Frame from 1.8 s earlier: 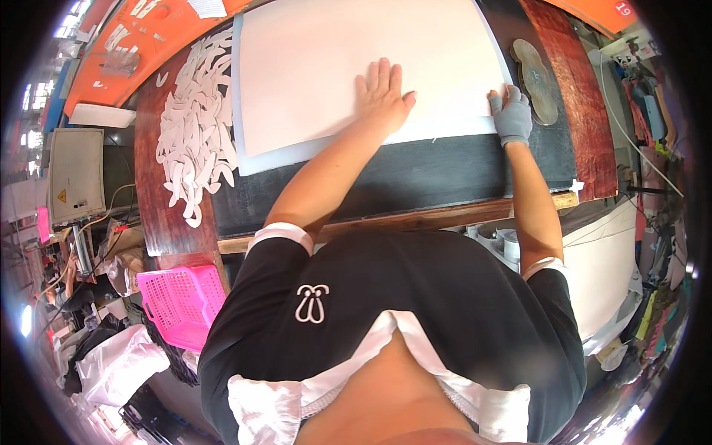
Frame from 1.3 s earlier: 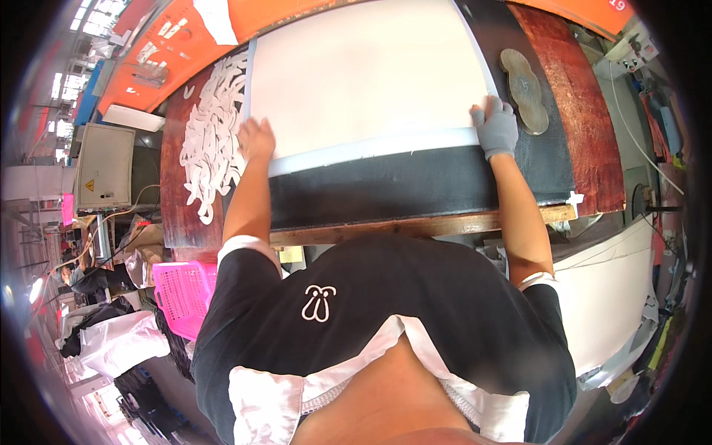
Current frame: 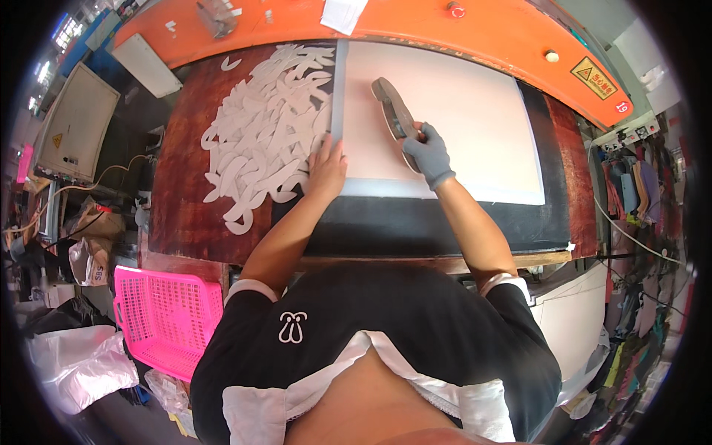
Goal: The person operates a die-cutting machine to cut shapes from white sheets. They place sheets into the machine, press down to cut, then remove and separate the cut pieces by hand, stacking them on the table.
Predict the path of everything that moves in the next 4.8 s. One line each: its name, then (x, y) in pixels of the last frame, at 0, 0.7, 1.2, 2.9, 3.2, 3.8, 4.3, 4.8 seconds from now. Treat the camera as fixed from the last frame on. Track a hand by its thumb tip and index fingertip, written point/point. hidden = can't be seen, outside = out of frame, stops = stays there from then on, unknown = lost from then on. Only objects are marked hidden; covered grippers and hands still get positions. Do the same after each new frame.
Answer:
sole-shaped metal cutting die: (396, 120) (369, 131) (371, 130) (362, 95) stops
sliding wooden table with black mat: (400, 217) (400, 217) (400, 217) (398, 178) (415, 135) (487, 92) (497, 111) (442, 162)
left hand: (344, 161)/(339, 142) (353, 98)/(346, 82) (360, 77)/(365, 79) (360, 194)/(356, 190) (371, 146)/(365, 149) (429, 64)/(422, 66) (436, 92)/(429, 93) (378, 184)/(372, 184)
right hand: (403, 141)/(413, 127) (372, 178)/(386, 145) (372, 180)/(386, 148) (454, 207)/(459, 212) (494, 137)/(493, 137) (541, 96)/(542, 97) (540, 129)/(540, 130) (506, 197)/(510, 201)

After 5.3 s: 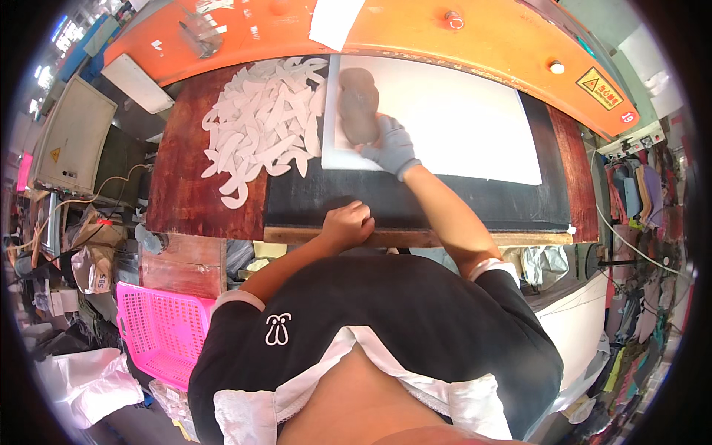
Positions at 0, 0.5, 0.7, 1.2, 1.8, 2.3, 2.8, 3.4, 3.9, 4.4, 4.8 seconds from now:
sole-shaped metal cutting die: (358, 107) (398, 98) (397, 107) (395, 108) (399, 111) (399, 111) (399, 111) (399, 111) (399, 111) (416, 109) (441, 125)
sliding wooden table with black mat: (395, 198) (391, 197) (391, 197) (391, 197) (410, 198) (442, 131) (418, 119) (432, 126) (421, 150) (416, 219) (416, 219)
left hand: (370, 222)/(361, 222) (353, 179)/(345, 154) (348, 177)/(344, 151) (345, 181)/(343, 153) (325, 214)/(313, 223) (319, 132)/(311, 140) (319, 125)/(313, 130) (327, 137)/(317, 143) (335, 172)/(326, 180) (368, 201)/(370, 172) (364, 206)/(367, 179)
right hand: (358, 148)/(377, 114) (397, 122)/(413, 109) (393, 147)/(410, 120) (393, 152)/(411, 125) (421, 224)/(428, 227) (581, 110)/(575, 109) (466, 141)/(471, 145) (468, 151)/(469, 155) (432, 133)/(451, 112) (412, 138)/(432, 121) (430, 166)/(454, 140)

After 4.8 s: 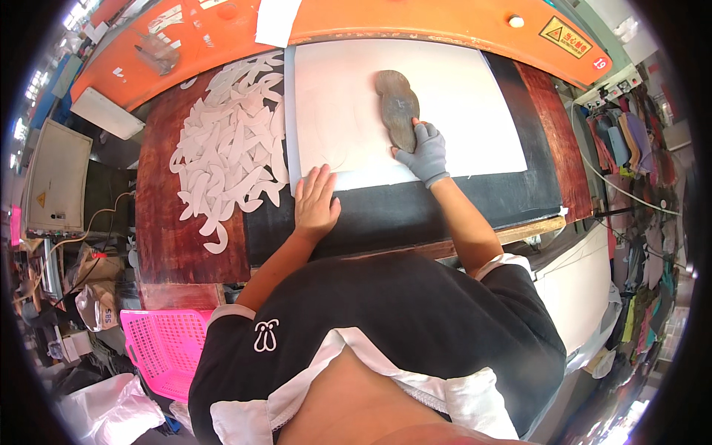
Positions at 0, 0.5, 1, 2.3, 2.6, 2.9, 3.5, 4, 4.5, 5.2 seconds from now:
sole-shaped metal cutting die: (397, 109) (392, 104) (415, 90) (415, 90) (415, 90) (415, 90) (423, 108) (453, 110) (460, 111) (477, 114)
sliding wooden table with black mat: (384, 211) (376, 199) (406, 160) (415, 114) (397, 152) (399, 172) (411, 202) (411, 202) (411, 202) (403, 170)
left hand: (334, 201)/(332, 175) (327, 219)/(327, 203) (323, 184)/(314, 198) (290, 135)/(281, 142) (305, 173)/(299, 182) (325, 199)/(319, 208) (387, 193)/(382, 165) (381, 194)/(377, 168) (380, 192)/(379, 165) (376, 192)/(371, 187)
right hand: (394, 150)/(415, 120) (396, 153)/(415, 128) (463, 132)/(467, 128) (460, 132)/(460, 134) (463, 166)/(467, 170) (469, 174)/(475, 176) (411, 142)/(428, 116) (440, 148)/(456, 123) (447, 149)/(466, 127) (437, 203)/(442, 202)

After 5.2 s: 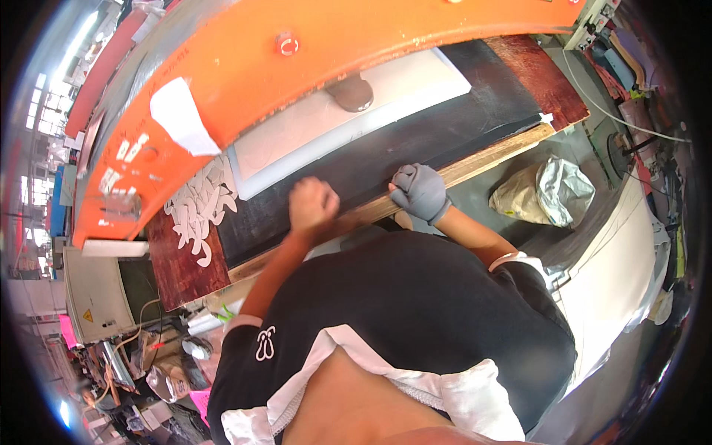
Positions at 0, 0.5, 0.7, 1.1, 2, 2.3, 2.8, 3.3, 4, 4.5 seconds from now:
sole-shaped metal cutting die: (349, 92) (349, 92) (349, 92) (349, 92) (349, 92) (349, 92) (319, 113) (368, 81) (423, 54) (396, 65)
sliding wooden table with black mat: (356, 165) (361, 118) (355, 125) (347, 126) (358, 149) (368, 173) (384, 195) (384, 195) (384, 195) (433, 180)
left hand: (332, 197)/(325, 194) (290, 147)/(284, 156) (290, 140)/(285, 151) (297, 149)/(291, 158) (324, 195)/(320, 205) (342, 216)/(336, 223) (335, 190)/(323, 167) (339, 178)/(330, 155) (367, 173)/(357, 144) (373, 184)/(364, 153)
right hand: (394, 189)/(399, 186) (475, 5)/(471, 9) (425, 61)/(427, 62) (415, 106)/(421, 105) (438, 147)/(445, 151) (414, 119)/(418, 116) (346, 142)/(358, 109) (389, 117)/(396, 86) (438, 111)/(456, 74) (501, 190)/(505, 177)

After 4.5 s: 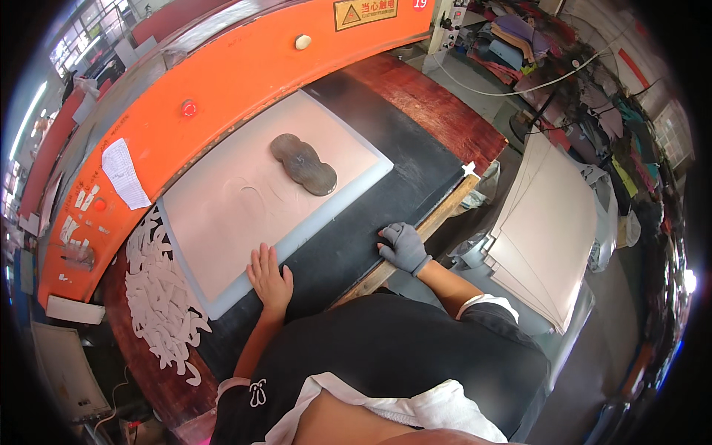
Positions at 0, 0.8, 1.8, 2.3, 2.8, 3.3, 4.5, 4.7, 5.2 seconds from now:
sole-shaped metal cutting die: (304, 164) (304, 164) (304, 164) (304, 164) (304, 164) (277, 183) (298, 179) (305, 170) (305, 170)
sliding wooden table with black mat: (325, 254) (288, 238) (268, 214) (264, 238) (274, 258) (297, 271) (297, 271) (297, 271) (306, 255)
left hand: (284, 267)/(271, 247) (272, 256)/(264, 245) (245, 249)/(240, 254) (260, 279)/(253, 285) (287, 291)/(279, 295) (295, 288)/(285, 276) (277, 268)/(264, 252) (282, 273)/(270, 258) (282, 262)/(271, 247)
right hand: (381, 245)/(382, 234) (330, 227)/(335, 224) (320, 192)/(322, 186) (335, 225)/(339, 218) (361, 239)/(364, 236) (290, 218)/(293, 183) (315, 203)/(321, 182) (355, 232)/(358, 225) (361, 239)/(367, 239)

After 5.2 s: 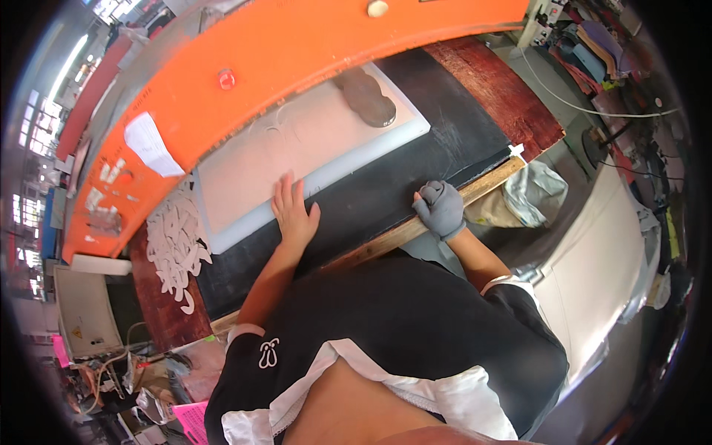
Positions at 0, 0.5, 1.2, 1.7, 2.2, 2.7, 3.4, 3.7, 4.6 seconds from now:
sole-shaped metal cutting die: (365, 96) (365, 96) (365, 96) (365, 96) (365, 96) (362, 108) (368, 104) (376, 98) (211, 160)
large white sheet: (295, 139) (295, 139) (295, 139) (295, 139) (295, 139) (295, 139) (290, 137) (287, 132) (288, 158)
sliding wooden table with black mat: (345, 206) (313, 180) (349, 146) (358, 161) (311, 203) (316, 235) stops
left hand: (316, 210)/(305, 190) (318, 216)/(310, 222) (309, 176)/(300, 186) (332, 215)/(318, 219) (338, 251)/(322, 242) (300, 221)/(295, 216) (228, 222)/(224, 231) (223, 218)/(221, 227) (262, 278)/(269, 278)
right hand: (416, 199)/(422, 200) (432, 47)/(425, 55) (399, 139)/(403, 131) (422, 173)/(425, 161) (412, 193)/(414, 191) (385, 114)/(397, 103) (373, 138)/(387, 107) (388, 123)/(397, 102) (214, 187)/(223, 163)

